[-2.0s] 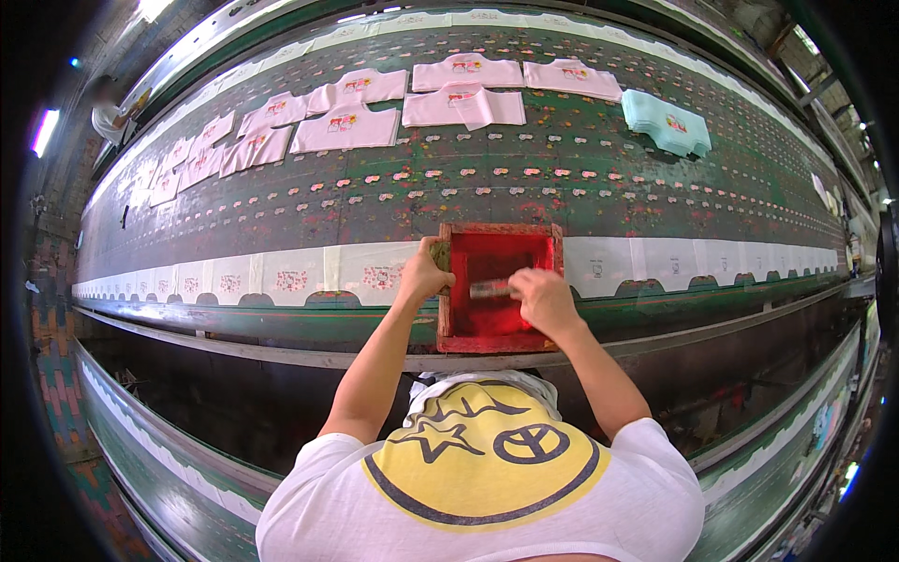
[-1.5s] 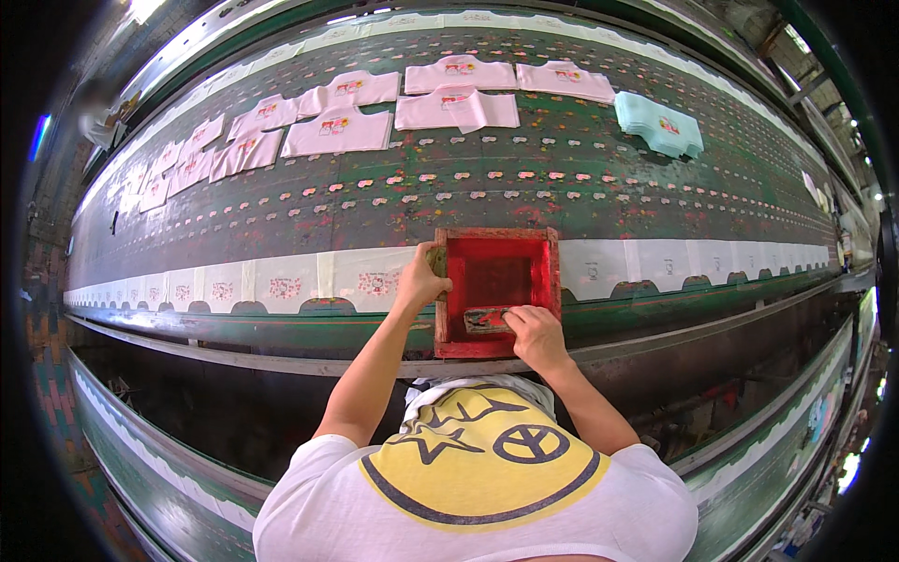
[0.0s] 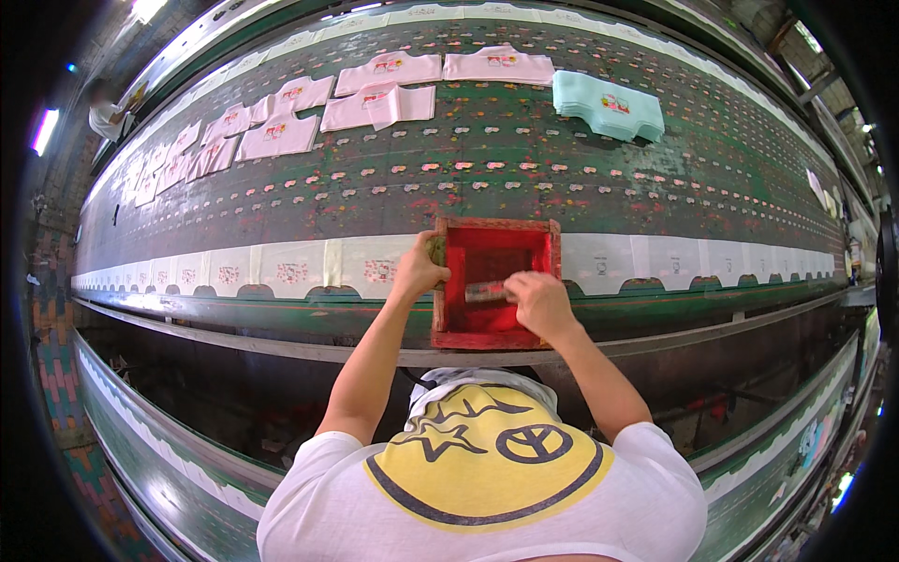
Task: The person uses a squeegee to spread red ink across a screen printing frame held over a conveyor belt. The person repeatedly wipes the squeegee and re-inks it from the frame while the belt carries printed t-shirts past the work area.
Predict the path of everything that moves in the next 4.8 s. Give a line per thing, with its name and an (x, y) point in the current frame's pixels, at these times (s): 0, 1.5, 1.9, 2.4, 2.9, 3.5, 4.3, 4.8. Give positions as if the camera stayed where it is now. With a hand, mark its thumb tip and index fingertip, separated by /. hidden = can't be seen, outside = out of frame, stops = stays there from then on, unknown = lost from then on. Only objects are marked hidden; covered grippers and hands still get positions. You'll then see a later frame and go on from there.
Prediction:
red-inked wooden screen printing frame: (496, 282) (591, 283) (591, 284) (594, 283) (601, 282) (662, 280) stops
small ink-stained squeegee: (492, 291) (597, 302) (600, 313) (593, 250) (602, 300) (670, 296) (673, 251) (675, 299)
left hand: (446, 275)/(433, 234) (551, 274)/(533, 235) (551, 275)/(533, 236) (555, 274)/(536, 234) (564, 273)/(546, 233) (634, 272)/(616, 235) stops
right hand: (514, 295)/(510, 290) (617, 310)/(612, 301) (620, 315)/(615, 308) (611, 257)/(609, 252) (624, 307)/(618, 297) (685, 301)/(682, 295) (686, 260)/(684, 256) (689, 305)/(685, 298)

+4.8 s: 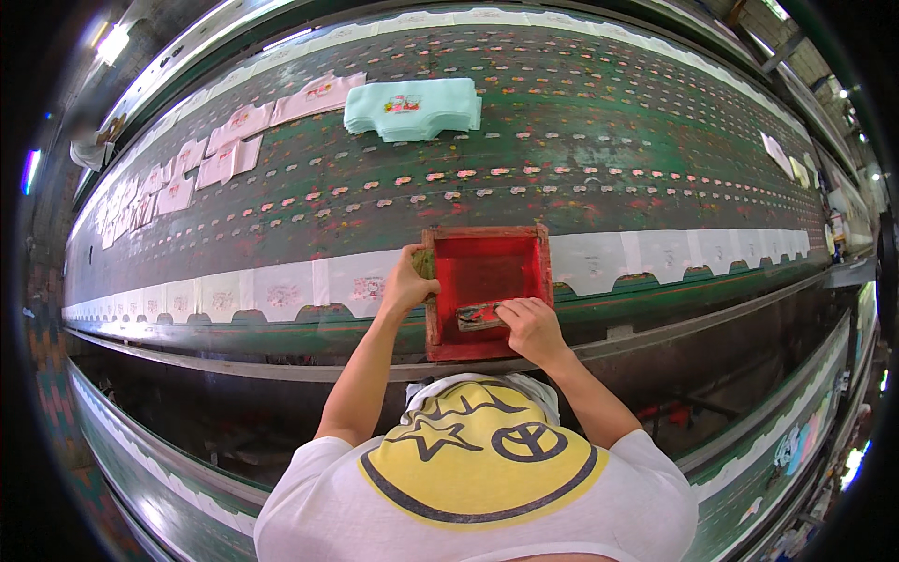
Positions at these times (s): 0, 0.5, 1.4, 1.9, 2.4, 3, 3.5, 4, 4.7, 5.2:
red-inked wooden screen printing frame: (487, 291) (566, 279) (579, 281) (583, 280) (630, 270) (650, 271) (652, 272) (653, 273) (702, 265) (700, 265)
small ink-stained squeegee: (485, 316) (570, 301) (590, 291) (592, 311) (638, 296) (666, 296) (668, 287) (666, 292) (715, 281) (718, 282)
left hand: (439, 286)/(422, 248) (521, 276)/(499, 237) (539, 275)/(516, 238) (541, 277)/(518, 240) (594, 266)/(573, 230) (621, 265)/(600, 231) (623, 267)/(600, 234) (624, 268)/(601, 235) (681, 258)/(663, 229) (683, 258)/(663, 229)
right hand: (510, 322)/(503, 314) (590, 308)/(585, 300) (611, 293)/(606, 288) (610, 316)/(605, 306) (656, 303)/(650, 293) (678, 300)/(674, 292) (682, 287)/(678, 282) (679, 295)/(675, 286) (724, 286)/(721, 278) (727, 286)/(724, 279)

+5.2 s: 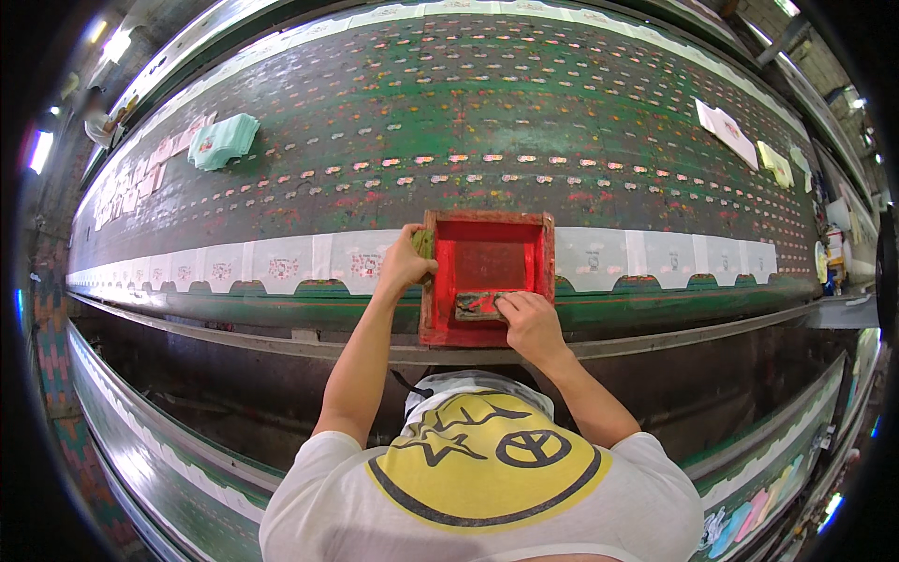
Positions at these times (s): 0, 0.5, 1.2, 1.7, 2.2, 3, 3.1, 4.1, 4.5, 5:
red-inked wooden screen printing frame: (487, 278) (490, 278) (492, 280) (506, 276) (583, 277) (587, 283) (586, 283) (652, 278) (660, 278) (662, 277)
small ink-stained squeegee: (485, 306) (488, 320) (484, 248) (502, 300) (588, 299) (598, 278) (596, 260) (664, 295) (674, 297) (679, 285)
left hand: (437, 267)/(421, 229) (440, 268)/(424, 230) (443, 269)/(430, 231) (456, 266)/(440, 224) (540, 266)/(522, 227) (543, 271)/(523, 233) (542, 272)/(523, 234) (613, 268)/(598, 231) (631, 268)/(611, 233) (632, 266)/(613, 230)
right hand: (507, 314)/(502, 304) (512, 329)/(507, 318) (509, 254)/(500, 245) (526, 311)/(520, 300) (607, 306)/(603, 296) (619, 297)/(613, 290) (617, 267)/(611, 260) (678, 303)/(675, 294) (689, 302)/(685, 294) (693, 287)/(691, 283)

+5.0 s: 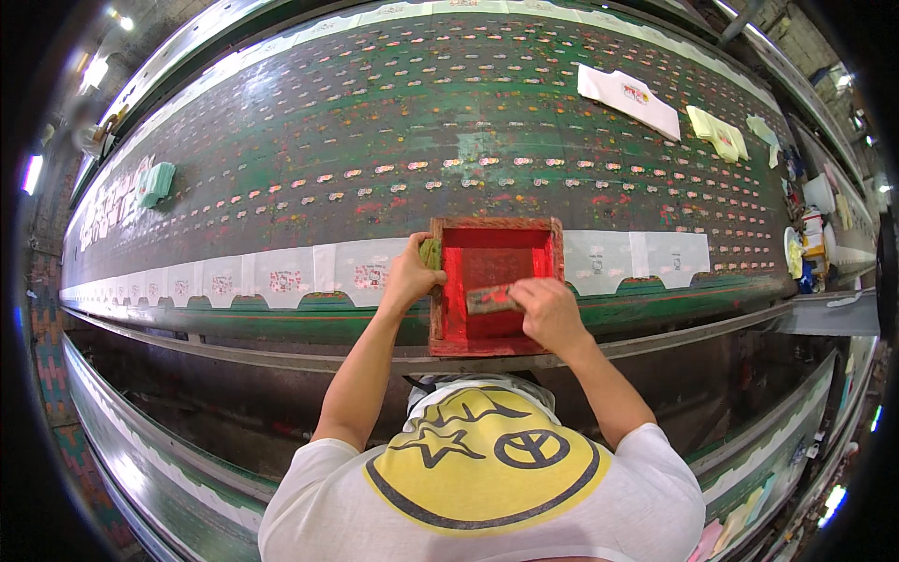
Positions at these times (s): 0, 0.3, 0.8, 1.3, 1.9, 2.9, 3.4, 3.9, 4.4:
red-inked wooden screen printing frame: (496, 287) (497, 287) (497, 286) (583, 281) (589, 283) (592, 283) (657, 274) (662, 278) (664, 278)
small ink-stained squeegee: (497, 298) (494, 256) (496, 313) (587, 304) (600, 309) (600, 309) (670, 292) (680, 297) (681, 298)
left hand: (445, 276)/(428, 237) (447, 276)/(431, 237) (447, 276)/(432, 235) (534, 272)/(516, 231) (544, 271)/(525, 232) (550, 272)/(530, 233) (620, 268)/(605, 228) (629, 271)/(612, 233) (635, 270)/(616, 233)
right hand: (523, 301)/(518, 295) (520, 266)/(513, 258) (524, 321)/(517, 310) (608, 314)/(602, 303) (620, 318)/(614, 308) (623, 318)/(616, 306) (687, 299)/(683, 291) (695, 303)/(691, 293) (695, 305)/(691, 296)

